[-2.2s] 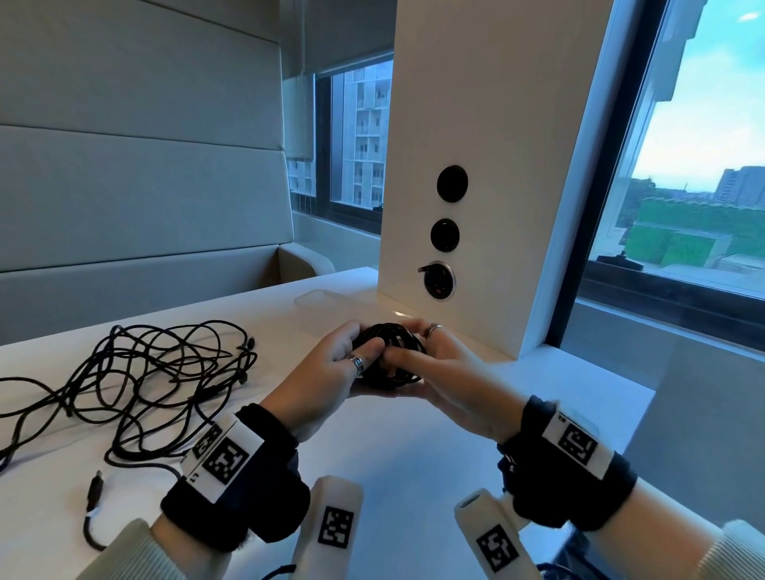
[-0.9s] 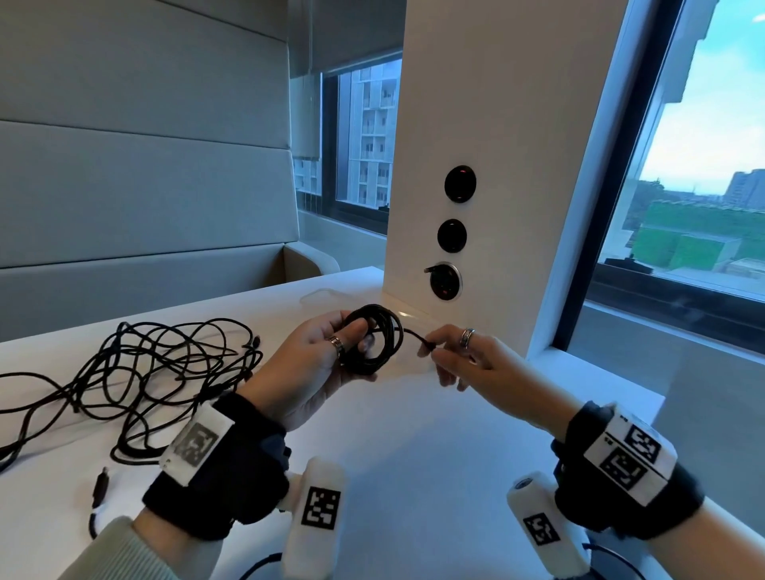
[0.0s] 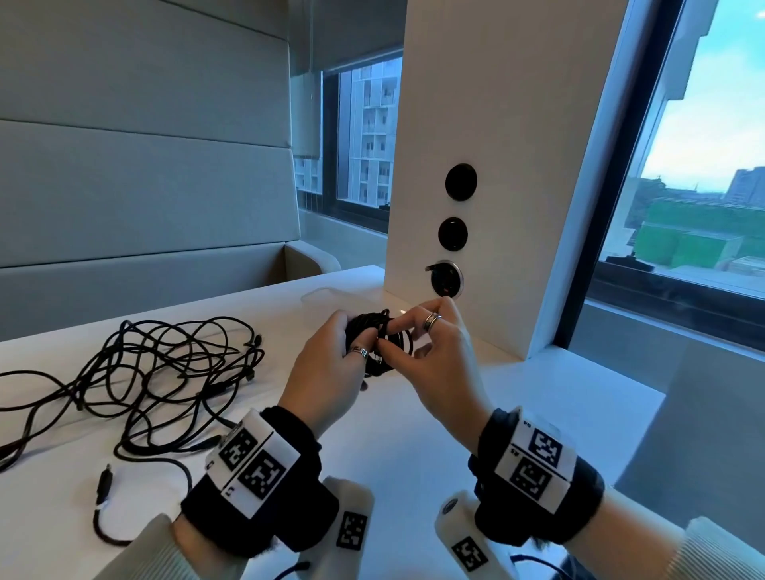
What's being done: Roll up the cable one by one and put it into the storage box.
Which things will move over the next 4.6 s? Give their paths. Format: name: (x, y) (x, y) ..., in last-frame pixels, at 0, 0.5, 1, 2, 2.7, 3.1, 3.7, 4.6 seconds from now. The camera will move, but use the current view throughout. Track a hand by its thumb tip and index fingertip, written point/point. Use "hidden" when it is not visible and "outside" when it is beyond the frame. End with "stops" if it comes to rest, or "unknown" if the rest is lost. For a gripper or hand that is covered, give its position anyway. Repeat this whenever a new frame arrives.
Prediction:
black coiled cable: (375, 342) (384, 348) (377, 356) (375, 353) (374, 347) (386, 345) (379, 338) (339, 362)
left hand: (373, 325)/(376, 324) (378, 341)/(392, 310) (376, 331)/(382, 326) (373, 324)/(380, 322) (361, 325)/(377, 298) (378, 338)/(387, 315) (394, 346)/(400, 322) (289, 280)/(329, 344)
right hand: (375, 341)/(385, 334) (383, 351)/(397, 319) (382, 343)/(373, 343) (377, 385)/(369, 361) (400, 357)/(392, 372) (421, 352)/(430, 367) (402, 343)/(387, 324) (370, 377)/(360, 366)

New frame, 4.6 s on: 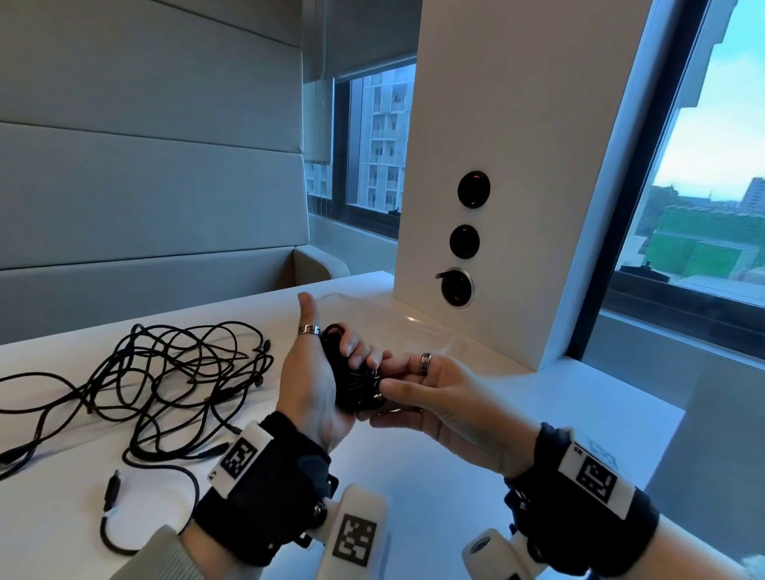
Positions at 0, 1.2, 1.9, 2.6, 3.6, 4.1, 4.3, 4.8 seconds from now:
black coiled cable: (350, 373) (313, 351) (350, 377) (346, 405) (368, 396) stops
clear plastic storage box: (404, 337) (415, 391) (409, 403) (415, 401) (416, 401) (416, 390) (430, 376) (444, 375)
left hand: (301, 288)/(341, 354) (327, 337)/(327, 338) (349, 390)/(331, 351) (359, 389)/(348, 375) (368, 438)/(359, 396) (368, 425)/(357, 408) (318, 344)/(319, 338) (251, 359)/(240, 373)
right hand: (383, 389)/(372, 378) (469, 392)/(452, 403) (405, 399)/(402, 411) (407, 400)/(402, 409) (408, 398)/(400, 408) (412, 388)/(410, 398) (423, 376)/(424, 382) (353, 386)/(357, 393)

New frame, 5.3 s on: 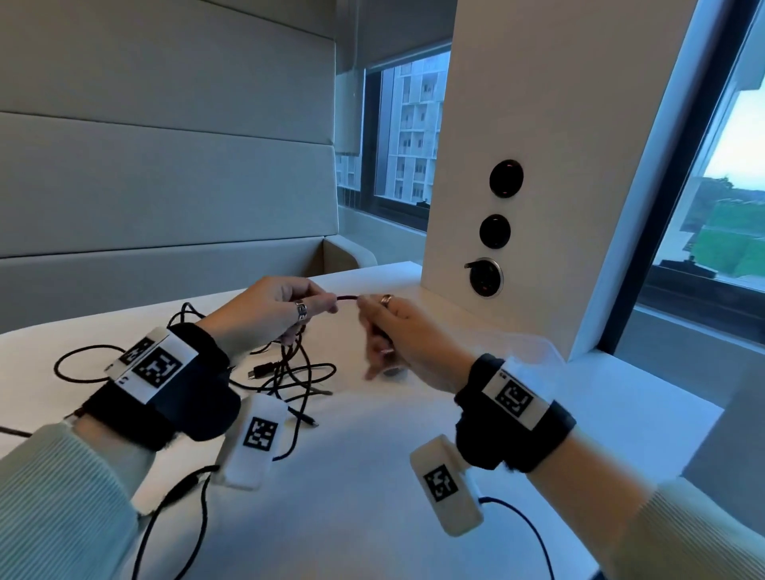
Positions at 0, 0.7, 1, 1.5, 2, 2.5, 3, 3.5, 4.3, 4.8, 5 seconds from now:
black USB cable: (293, 353) (346, 330) (399, 360) (431, 378) (437, 364) (510, 358) (438, 385) (486, 345) (509, 366) (450, 319) (447, 340)
left hand: (336, 294)/(335, 314) (360, 296)/(372, 317) (396, 308)/(376, 292) (495, 322)/(506, 331) (402, 251)/(428, 249) (474, 324)/(498, 336) (412, 286)/(434, 289) (477, 345)/(484, 386) (456, 357)/(443, 386) (458, 269)/(488, 261) (456, 283)/(472, 275)
right hand: (357, 294)/(367, 324) (477, 298)/(470, 318) (483, 300)/(462, 313) (487, 286)/(474, 293) (443, 368)/(441, 396) (482, 292)/(467, 291) (438, 401)/(417, 405) (492, 312)/(483, 326) (495, 349)/(487, 364) (441, 350)/(420, 346) (427, 388)/(415, 395)

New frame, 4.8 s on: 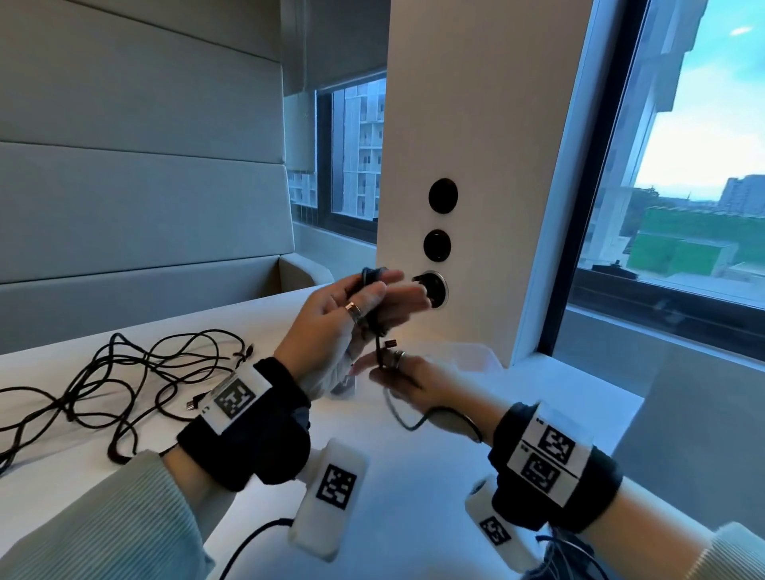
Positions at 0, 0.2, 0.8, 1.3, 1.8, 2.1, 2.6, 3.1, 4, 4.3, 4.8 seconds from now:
black USB cable: (379, 335) (376, 355) (363, 338) (360, 338) (369, 360) (366, 346) (372, 360) (368, 328) (365, 313) (340, 323) (364, 371)
left hand: (381, 287)/(407, 278) (381, 300)/(397, 292) (353, 316)/(333, 331) (343, 311)/(328, 332) (336, 311)/(341, 336) (350, 316)/(345, 332) (382, 322)/(401, 365) (370, 298)/(396, 298) (378, 301)/(397, 295) (355, 315)/(365, 323) (375, 342)/(380, 371)
right hand: (373, 366)/(355, 363) (358, 405)/(348, 413) (438, 336)/(434, 328) (444, 317)/(450, 310) (425, 350)/(429, 328) (364, 367)/(369, 322) (400, 323)/(389, 321) (348, 392)/(337, 420) (364, 355)/(358, 358) (363, 372)/(372, 389) (387, 350)/(392, 360)

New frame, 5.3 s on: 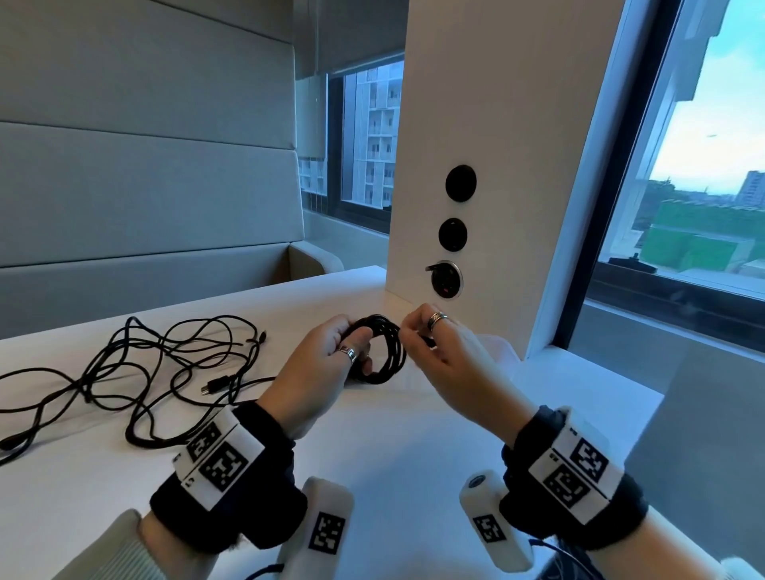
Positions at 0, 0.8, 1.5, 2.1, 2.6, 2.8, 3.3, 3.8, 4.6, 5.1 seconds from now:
black USB cable: (374, 349) (369, 352) (376, 338) (391, 365) (386, 385) (382, 376) (388, 364) (373, 378) (358, 358) (366, 363)
left hand: (374, 326)/(373, 343) (358, 327)/(378, 331) (365, 319)/(380, 324) (384, 334)/(418, 329) (384, 359)/(386, 362) (376, 351)/(376, 355) (375, 342)/(375, 346) (372, 356)/(359, 358) (364, 332)/(336, 336) (360, 336)/(373, 355)
right hand: (399, 331)/(406, 348) (366, 336)/(371, 329) (400, 342)/(373, 333) (409, 330)/(405, 340) (388, 334)/(399, 330) (390, 327)/(401, 327) (403, 320)/(414, 320) (375, 324)/(390, 314) (363, 363)/(373, 333) (365, 367)/(374, 336)

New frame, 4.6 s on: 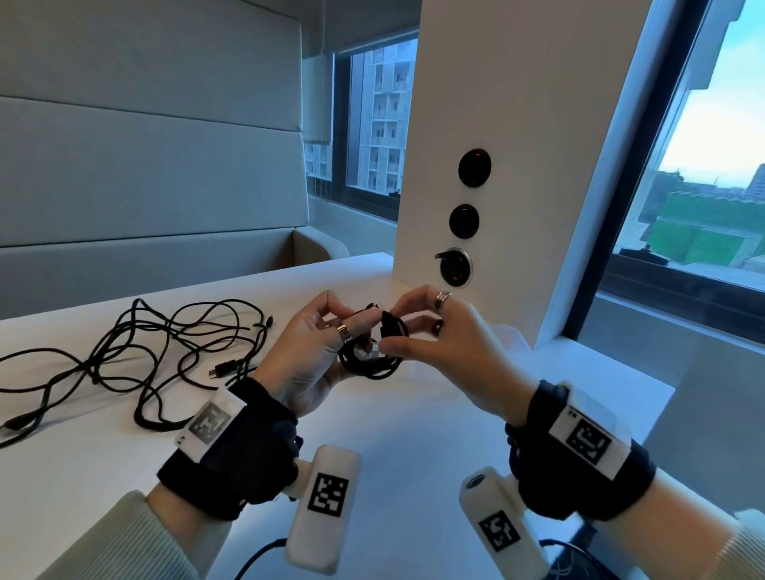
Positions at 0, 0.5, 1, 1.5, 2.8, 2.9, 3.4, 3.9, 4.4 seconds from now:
black USB cable: (373, 344) (380, 350) (380, 356) (403, 352) (377, 361) (388, 366) (411, 340) (408, 330) (415, 303)
left hand: (379, 318)/(351, 321) (375, 323)/(387, 342) (382, 320)/(377, 330) (398, 330)/(396, 339) (390, 364)/(392, 378) (404, 378)/(399, 360) (423, 351)/(410, 317) (423, 342)/(398, 328) (370, 347)/(384, 335)
right hand: (378, 349)/(388, 319) (379, 354)/(389, 322) (384, 342)/(385, 332) (397, 334)/(398, 330) (387, 367)/(377, 362) (394, 356)/(382, 356) (419, 325)/(412, 316) (410, 317)/(410, 307) (423, 288)/(423, 283)

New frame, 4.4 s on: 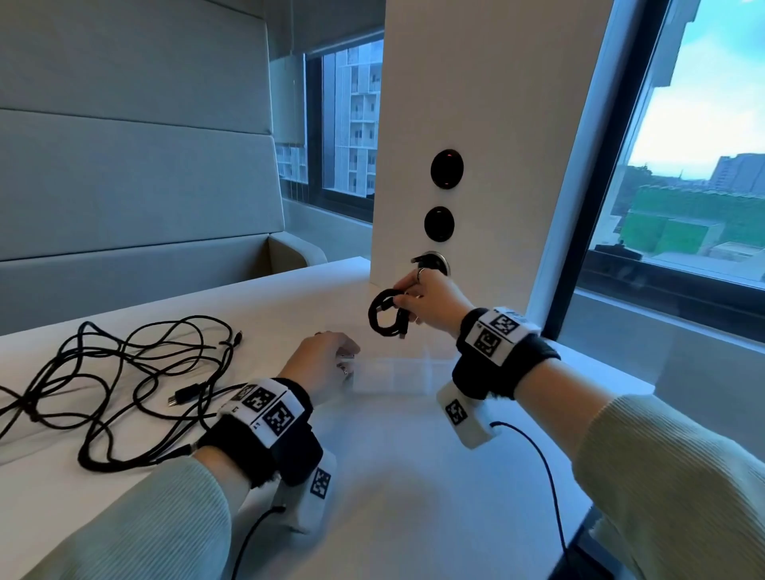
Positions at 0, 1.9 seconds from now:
black USB cable: (388, 313) (385, 380)
left hand: (342, 364)/(357, 349) (356, 381)/(364, 378)
right hand: (396, 297)/(396, 292) (398, 357)/(412, 371)

